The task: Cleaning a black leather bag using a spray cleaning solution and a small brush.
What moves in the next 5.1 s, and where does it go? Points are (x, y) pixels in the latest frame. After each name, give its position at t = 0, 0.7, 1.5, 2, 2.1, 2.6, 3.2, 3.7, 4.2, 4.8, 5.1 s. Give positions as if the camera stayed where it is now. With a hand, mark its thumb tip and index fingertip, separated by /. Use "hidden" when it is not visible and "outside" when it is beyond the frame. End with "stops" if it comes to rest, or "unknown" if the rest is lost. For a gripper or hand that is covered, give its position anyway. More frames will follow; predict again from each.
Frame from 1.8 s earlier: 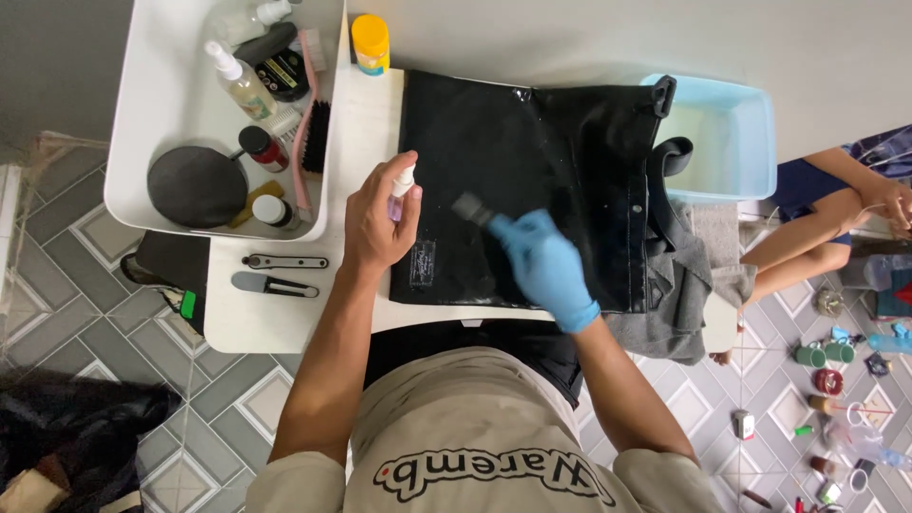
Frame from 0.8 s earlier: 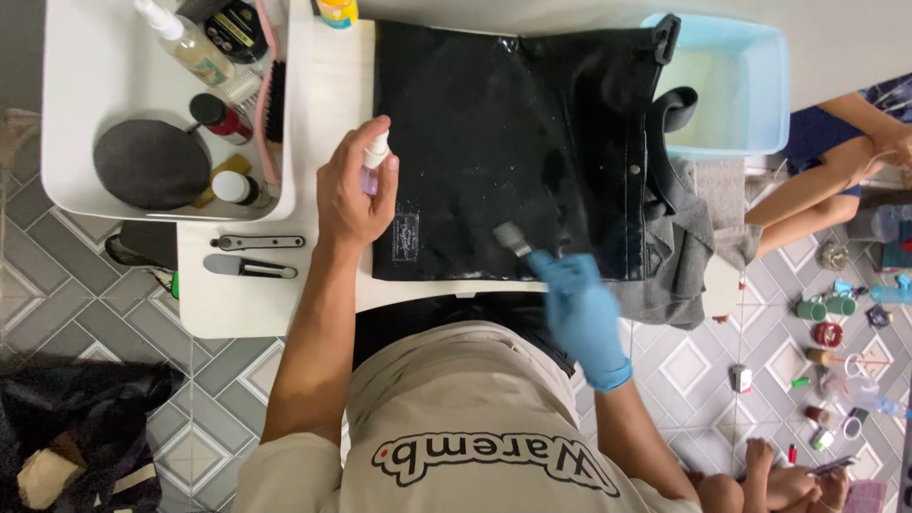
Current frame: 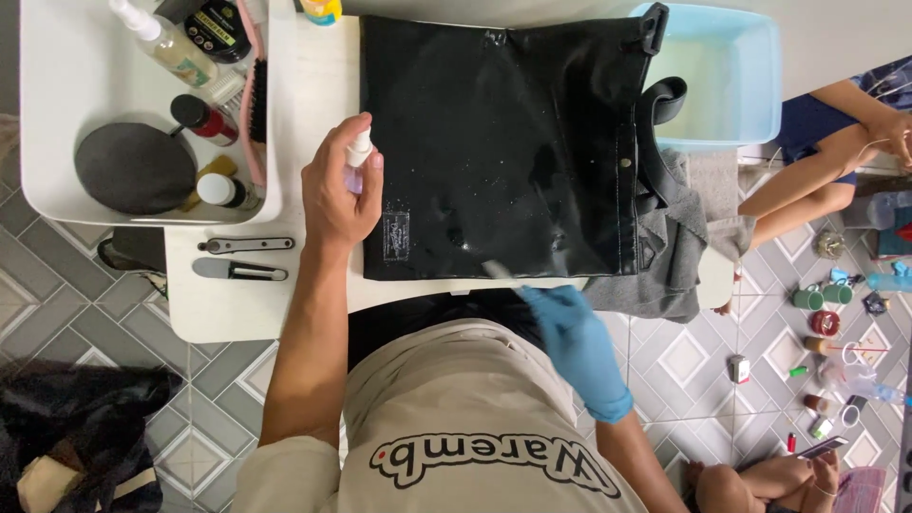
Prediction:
small clear spray bottle with purple liquid: (356, 164) (352, 151) (336, 165) (343, 143) (334, 137) (249, 100) (247, 106) (369, 201) (440, 206) (290, 259) (247, 311)
small cleaning brush: (513, 284) (519, 256) (651, 219) (622, 217) (612, 218) (541, 220) (557, 189) (552, 194) (555, 203) (518, 171) (486, 169)
black leather bag: (500, 150) (500, 150) (501, 157) (494, 162) (480, 164) (424, 161) stops
left hand: (374, 153)/(366, 116) (383, 142)/(359, 111) (364, 165)/(342, 148) (375, 160)/(365, 132) (365, 156)/(354, 125) (278, 119)/(270, 82) (269, 130)/(241, 94) (389, 221)/(371, 124) (435, 229)/(452, 181) (333, 242)/(277, 202) (282, 295)/(220, 286)
right hand: (544, 307)/(527, 286) (542, 286)/(533, 254) (638, 242)/(662, 222) (617, 238)/(614, 237) (606, 238)/(602, 239) (550, 243)/(548, 248) (565, 218)/(567, 195) (571, 223)/(565, 202) (573, 236)/(565, 212) (534, 212)/(518, 193) (507, 200)/(490, 189)

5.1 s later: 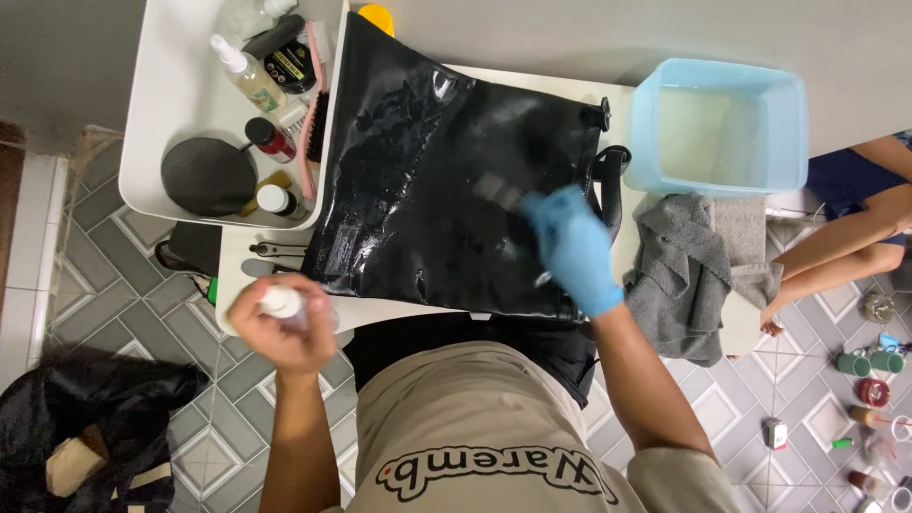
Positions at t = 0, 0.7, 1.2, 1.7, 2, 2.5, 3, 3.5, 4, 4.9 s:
small clear spray bottle with purple liquid: (286, 306) (250, 285) (277, 313) (468, 283) (483, 283) (480, 277) (456, 267) (405, 273) (418, 269) (414, 284)
small cleaning brush: (514, 200) (516, 182) (509, 290) (560, 283) (536, 307) (558, 280) (541, 267) (485, 271) (566, 302) (580, 316)
left hand: (319, 296)/(267, 282) (248, 274)/(193, 272) (290, 304)/(232, 316) (476, 293)/(485, 256) (489, 284)/(500, 259) (483, 271)/(494, 251) (476, 268)/(478, 230) (431, 269)/(420, 232) (442, 265)/(434, 228) (441, 280)/(434, 246)
right hand: (532, 230)/(516, 218) (529, 220)/(516, 206) (549, 299)/(533, 281) (590, 311)/(576, 291) (574, 327)/(560, 309) (582, 311)/(566, 292) (563, 296)/(547, 279) (518, 291)/(500, 272) (574, 346)/(570, 318) (609, 350)/(592, 327)

